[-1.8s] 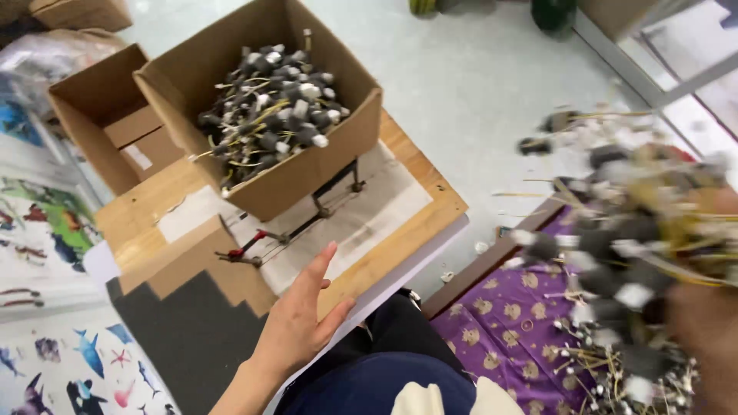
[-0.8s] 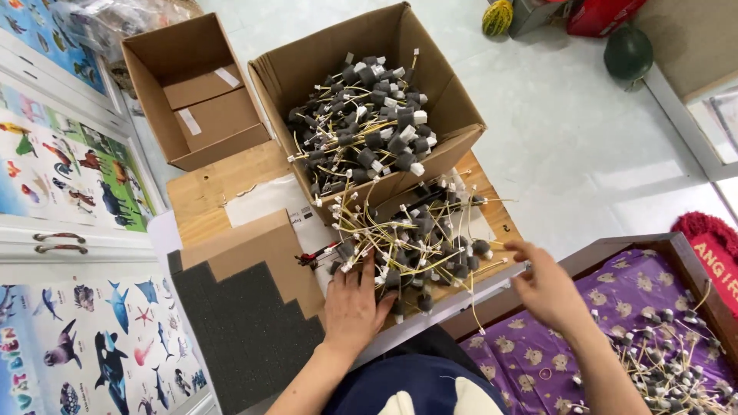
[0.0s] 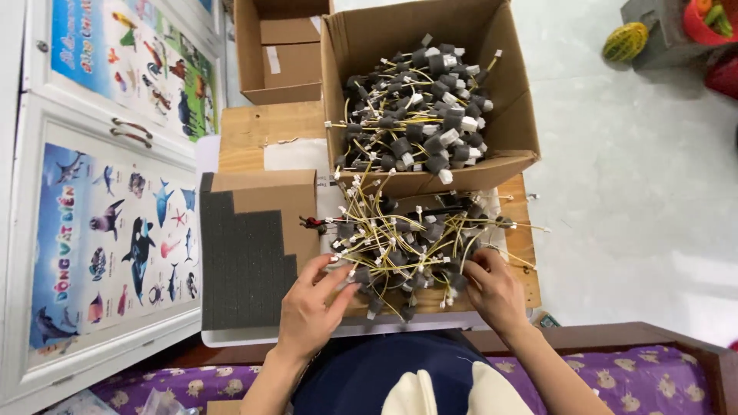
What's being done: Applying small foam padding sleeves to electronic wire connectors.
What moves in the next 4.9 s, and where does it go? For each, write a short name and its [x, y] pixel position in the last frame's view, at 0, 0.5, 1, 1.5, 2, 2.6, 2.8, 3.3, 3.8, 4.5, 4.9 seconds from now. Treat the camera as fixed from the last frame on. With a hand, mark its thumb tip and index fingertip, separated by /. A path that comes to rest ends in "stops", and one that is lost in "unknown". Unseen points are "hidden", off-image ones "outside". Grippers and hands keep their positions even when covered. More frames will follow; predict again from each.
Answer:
yellow wire with white connectors: hidden [403, 290] [360, 236] [304, 235] [322, 226] [325, 226] [325, 229] [332, 231] [310, 238] [289, 276] [298, 274]
small dark gray foam strip: hidden hidden hidden hidden hidden [285, 235] [324, 243] [330, 238] [301, 246] [277, 269] [295, 276]
left hand: [350, 287]/[346, 265] [369, 312]/[379, 324] [350, 271]/[324, 240] [270, 300]/[270, 283] [283, 228]/[284, 216] [278, 248]/[279, 244] [314, 254]/[320, 255] [318, 241]/[324, 246] [244, 245]/[307, 263] [232, 242]/[275, 220] [282, 290]/[257, 218]
right hand: [469, 281]/[462, 264] [418, 294]/[403, 288] [399, 244]/[389, 232] [307, 238]/[307, 229] [330, 235]/[324, 222] [334, 237]/[336, 226] [334, 237]/[335, 225] [333, 238]/[334, 227] [321, 236]/[320, 227] [301, 280]/[293, 267] [320, 264]/[325, 269]

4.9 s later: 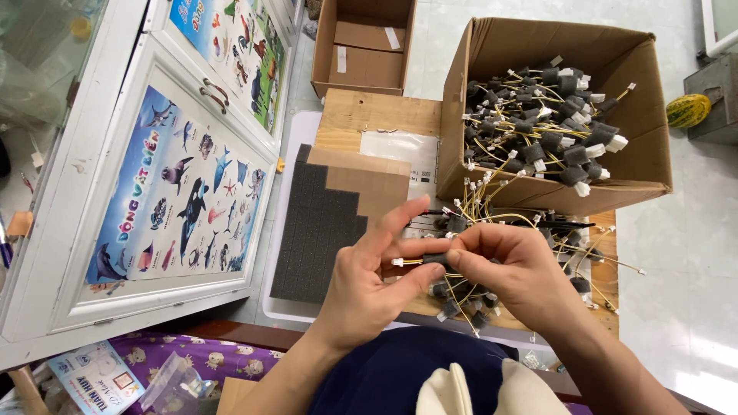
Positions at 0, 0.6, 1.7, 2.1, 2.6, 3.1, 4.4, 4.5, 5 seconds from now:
small dark gray foam strip: hidden [310, 163] [298, 160] [318, 159] [433, 113] [478, 124] [369, 192] [370, 192] [423, 227]
yellow wire with white connectors: hidden hidden [543, 202] [566, 200] hidden hidden [424, 216] [424, 218] [433, 219]
left hand: [436, 271]/[424, 196] [316, 179]/[314, 165] [308, 170]/[288, 151] [338, 163]/[305, 155] [456, 134]/[420, 111] [474, 148]/[461, 119] [387, 210]/[367, 200] [380, 209]/[367, 205] [416, 233]/[416, 243]
right hand: [454, 255]/[452, 262] [560, 146]/[566, 120] [546, 211]/[545, 213] [575, 181]/[577, 176] [538, 176]/[583, 140] [577, 141]/[590, 92] [427, 221]/[427, 211] [430, 224]/[429, 214] [438, 224]/[439, 201]

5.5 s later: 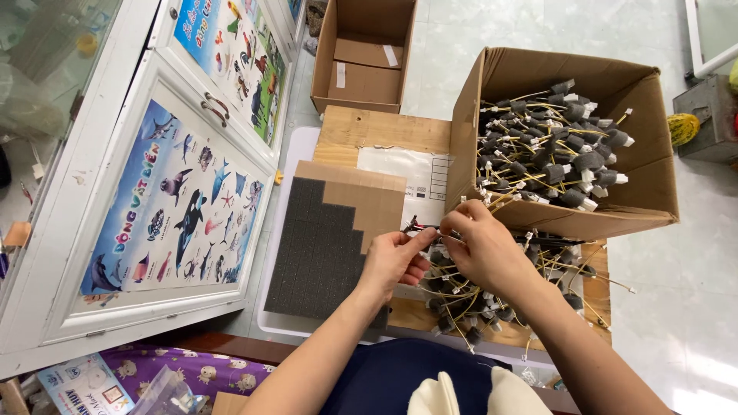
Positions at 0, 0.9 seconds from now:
left hand: [431, 231]/[423, 250] [431, 247]/[417, 196]
right hand: [445, 241]/[446, 228] [452, 254]/[454, 249]

